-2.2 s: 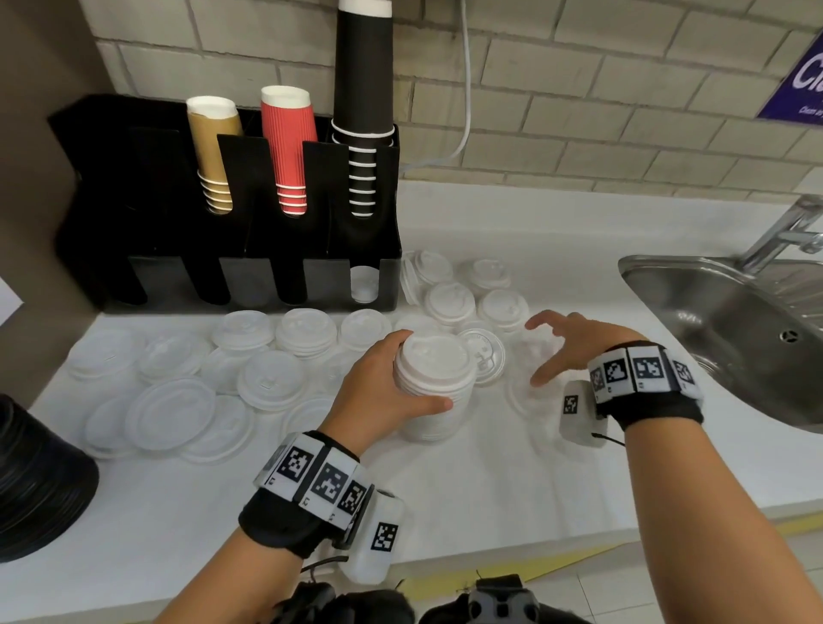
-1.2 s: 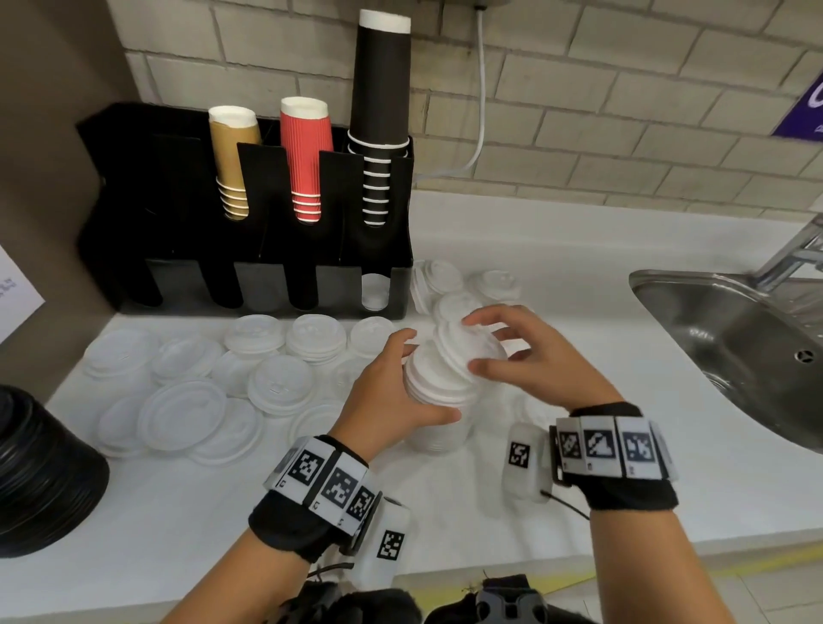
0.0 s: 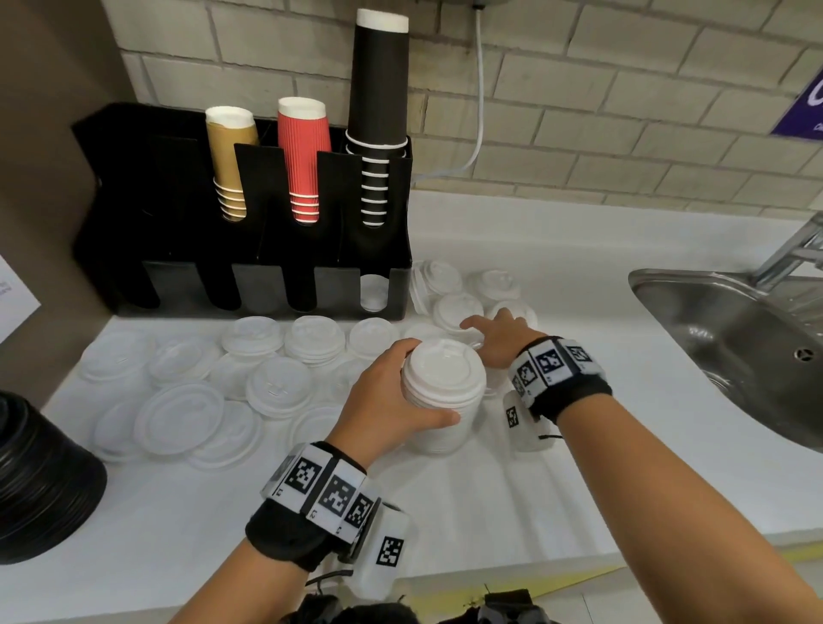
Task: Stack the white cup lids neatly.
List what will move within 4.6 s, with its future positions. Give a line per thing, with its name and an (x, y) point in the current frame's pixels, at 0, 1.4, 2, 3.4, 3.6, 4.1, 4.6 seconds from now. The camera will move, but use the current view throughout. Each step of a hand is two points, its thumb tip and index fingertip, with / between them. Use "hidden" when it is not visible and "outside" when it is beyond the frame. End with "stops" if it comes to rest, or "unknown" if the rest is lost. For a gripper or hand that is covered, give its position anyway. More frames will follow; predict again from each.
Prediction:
white cup lid: (489, 358) (488, 352) (472, 297) hidden hidden hidden hidden
white cup lid: hidden hidden hidden (437, 332) (429, 334) (451, 303) (453, 360)
left hand: (457, 419)/(433, 355) (460, 418)/(436, 354) (461, 419)/(434, 348) (459, 418)/(433, 342) (459, 420)/(439, 348) (461, 418)/(429, 349) (466, 420)/(421, 330)
right hand: (457, 358)/(463, 324) (468, 383)/(479, 339) (471, 308)/(478, 277) (430, 358)/(414, 338) (421, 354)/(404, 333) (460, 313)/(452, 284) (444, 381)/(444, 345)

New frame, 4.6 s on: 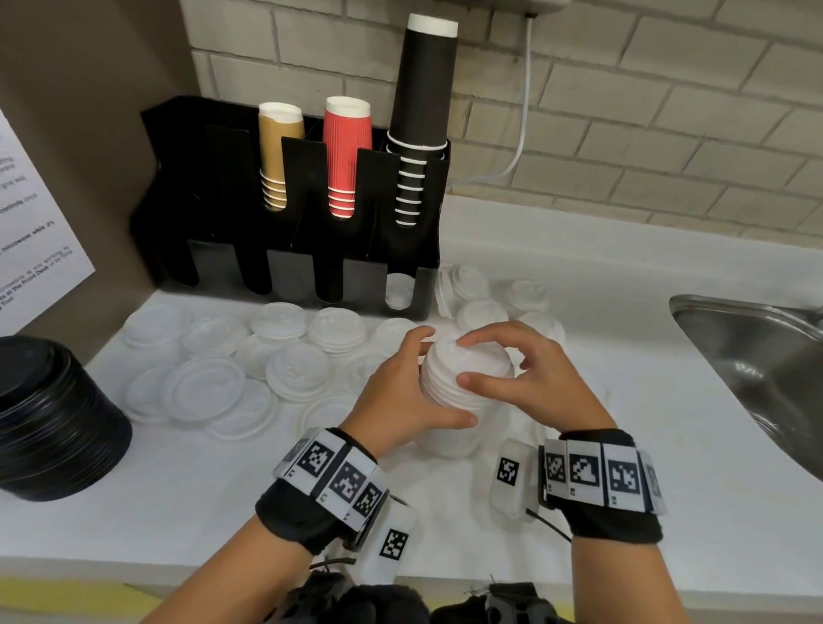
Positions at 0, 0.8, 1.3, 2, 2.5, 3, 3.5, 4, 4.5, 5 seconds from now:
white cup lid: (481, 315) (481, 315) (481, 315) (479, 312) (480, 330) (478, 356) hidden hidden hidden hidden
white cup lid: (541, 328) (541, 328) (541, 328) (541, 328) (541, 328) (541, 328) (541, 328) (541, 328) (538, 330) (520, 298)
left hand: (477, 423)/(441, 329) (478, 420)/(455, 340) (481, 421)/(458, 342) (480, 421)/(457, 341) (482, 410)/(453, 326) (482, 414)/(429, 301) (483, 409)/(454, 335) stops
right hand: (458, 380)/(462, 344) (484, 311)/(491, 287) (477, 344)/(458, 288) (473, 324)/(470, 288) (487, 350)/(451, 300) (481, 385)/(437, 335) (494, 301)/(482, 269) (527, 317)/(522, 309) (539, 355)/(522, 315) (506, 304)/(488, 276)

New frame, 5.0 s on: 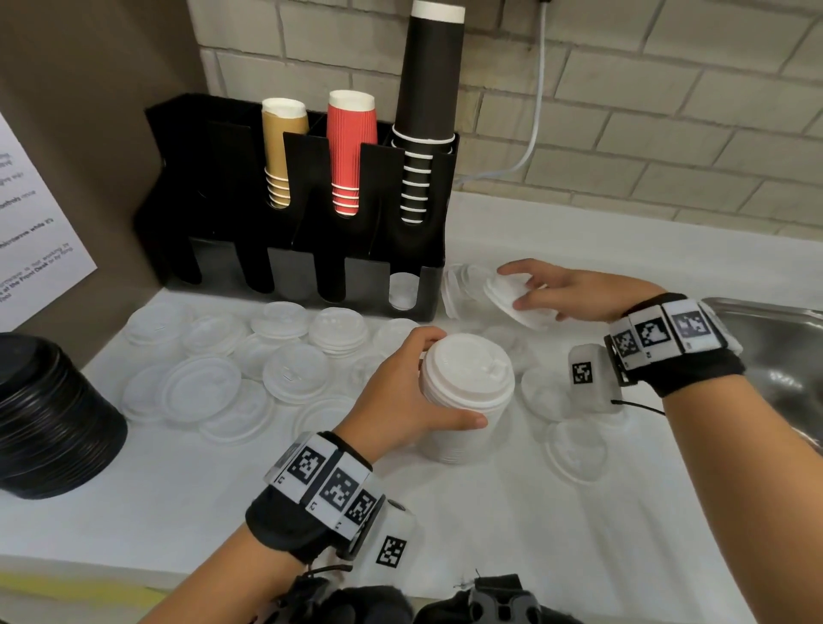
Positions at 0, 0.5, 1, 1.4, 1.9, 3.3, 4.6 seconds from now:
white cup lid: (518, 300) (474, 355) hidden hidden hidden hidden hidden
white cup lid: (533, 293) (533, 293) (533, 293) (533, 293) (539, 320) (465, 337) hidden
left hand: (483, 422)/(454, 341) (485, 420)/(444, 324) (486, 414)/(462, 331) (492, 422)/(467, 317) (483, 407)/(468, 324) (480, 406)/(466, 321) (470, 406)/(459, 328)
right hand: (513, 305)/(495, 275) (493, 386)/(449, 333) (484, 307)/(473, 275) (514, 310)/(525, 269) (538, 322)/(523, 295) (485, 363)/(439, 311) (470, 251)/(457, 242)

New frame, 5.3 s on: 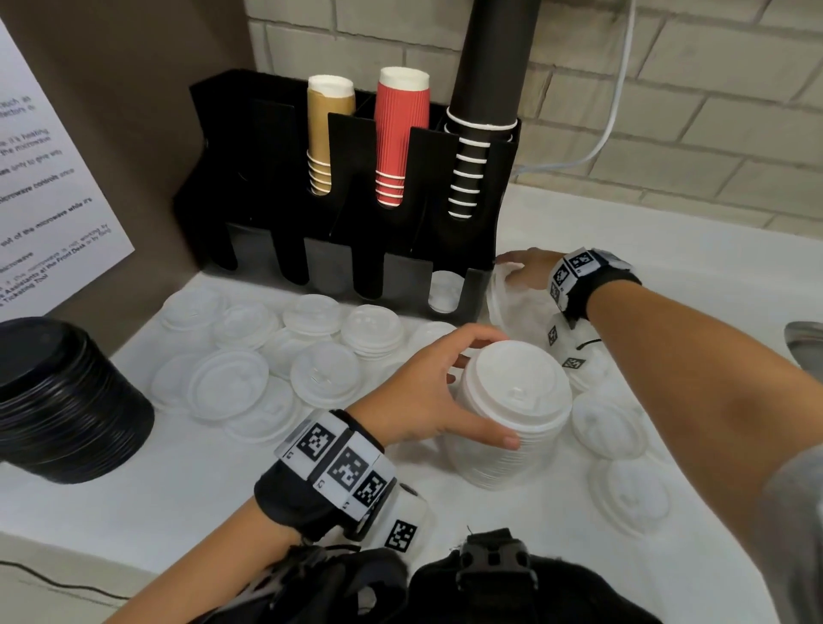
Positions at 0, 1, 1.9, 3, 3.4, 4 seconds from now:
white cup lid: (514, 291) (586, 246) (528, 371) hidden hidden hidden
left hand: (513, 441)/(509, 345) (516, 440)/(496, 338) (529, 440)/(484, 319) (493, 339)/(483, 300) (483, 344)/(491, 363) (505, 352)/(540, 401)
right hand: (511, 278)/(496, 261) (590, 222)/(583, 200) (505, 401)/(505, 367) (603, 362)/(608, 332) (568, 364)/(530, 376) (567, 376)/(522, 393)

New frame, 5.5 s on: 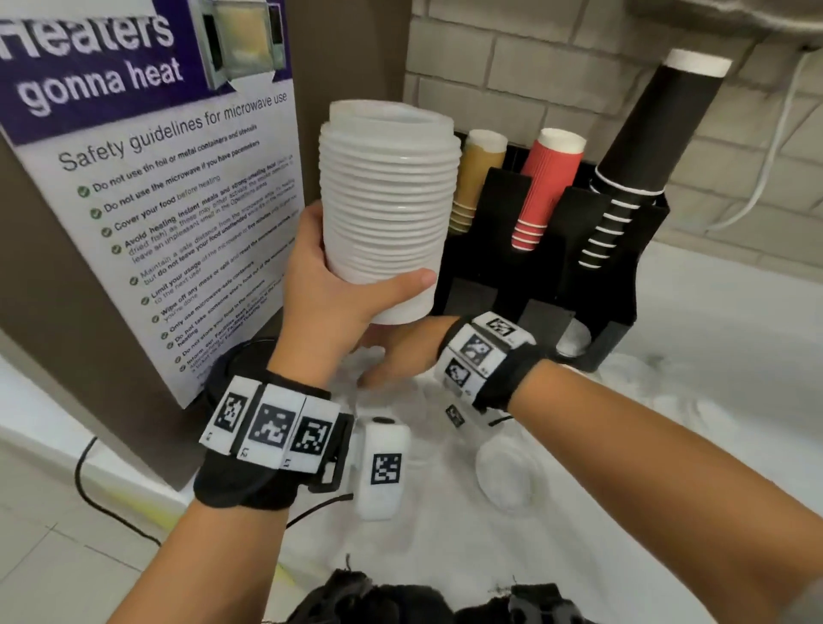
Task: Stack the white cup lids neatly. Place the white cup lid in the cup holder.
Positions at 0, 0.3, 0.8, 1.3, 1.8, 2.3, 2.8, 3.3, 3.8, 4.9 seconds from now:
tall stack of white cup lids: (387, 210) (376, 203) (367, 181) (376, 190) (404, 185) (428, 222) (399, 274) (353, 333) (336, 341) (321, 319)
left hand: (427, 275)/(349, 195) (421, 270)/(347, 189) (416, 246)/(347, 171) (421, 253)/(353, 179) (454, 247)/(373, 178) (478, 285)/(386, 176) (394, 236)/(385, 194) (356, 266)/(371, 270) (338, 277)/(340, 286) (478, 299)/(491, 272)
right hand: (361, 383)/(341, 356) (375, 432)/(334, 406) (363, 357)/(348, 322) (377, 362)/(357, 338) (420, 285)/(417, 238) (448, 316)/(453, 250) (414, 345)/(419, 291) (372, 387)/(375, 338) (358, 377)/(368, 339) (603, 271)/(594, 275)

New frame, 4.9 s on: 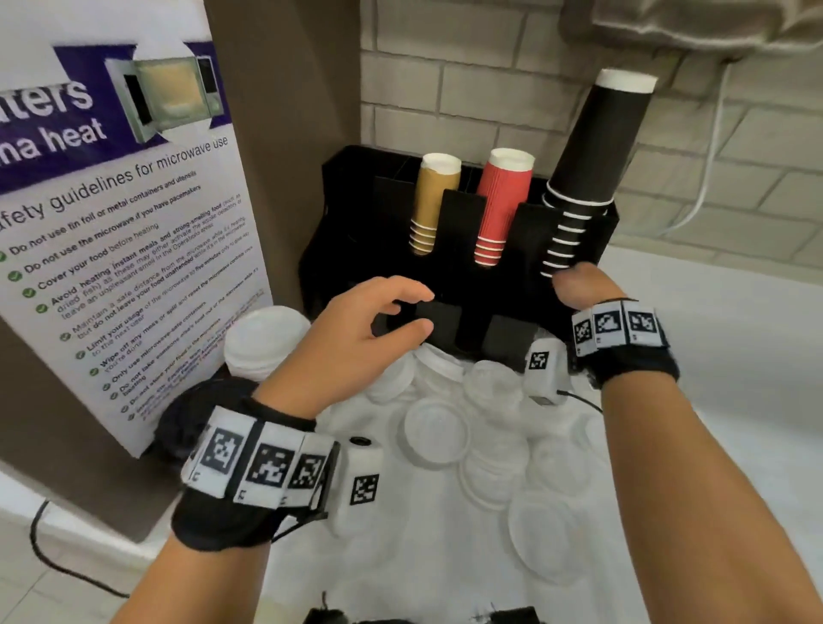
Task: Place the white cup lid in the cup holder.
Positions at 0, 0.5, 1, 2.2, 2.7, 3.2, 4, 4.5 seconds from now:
short stack of small white lids: hidden hidden (540, 344) (425, 353) (416, 355) (405, 353) (293, 283) (293, 288)
small white cup lid: hidden hidden hidden (343, 347) (343, 347) (343, 347) (347, 325) (348, 315)
left hand: (427, 324)/(438, 296) (440, 327)/(451, 307) (438, 318)/(449, 302) (409, 308)/(448, 310) (392, 305)/(443, 315) (401, 304)/(438, 310) (276, 236)/(300, 236) (281, 245)/(294, 224)
right hand: (561, 282)/(556, 286) (525, 320)/(527, 303) (533, 318)/(540, 308) (413, 378)/(424, 314) (413, 380)/(420, 315) (399, 369)/(407, 308) (344, 379)/(333, 335) (333, 332)/(336, 284)

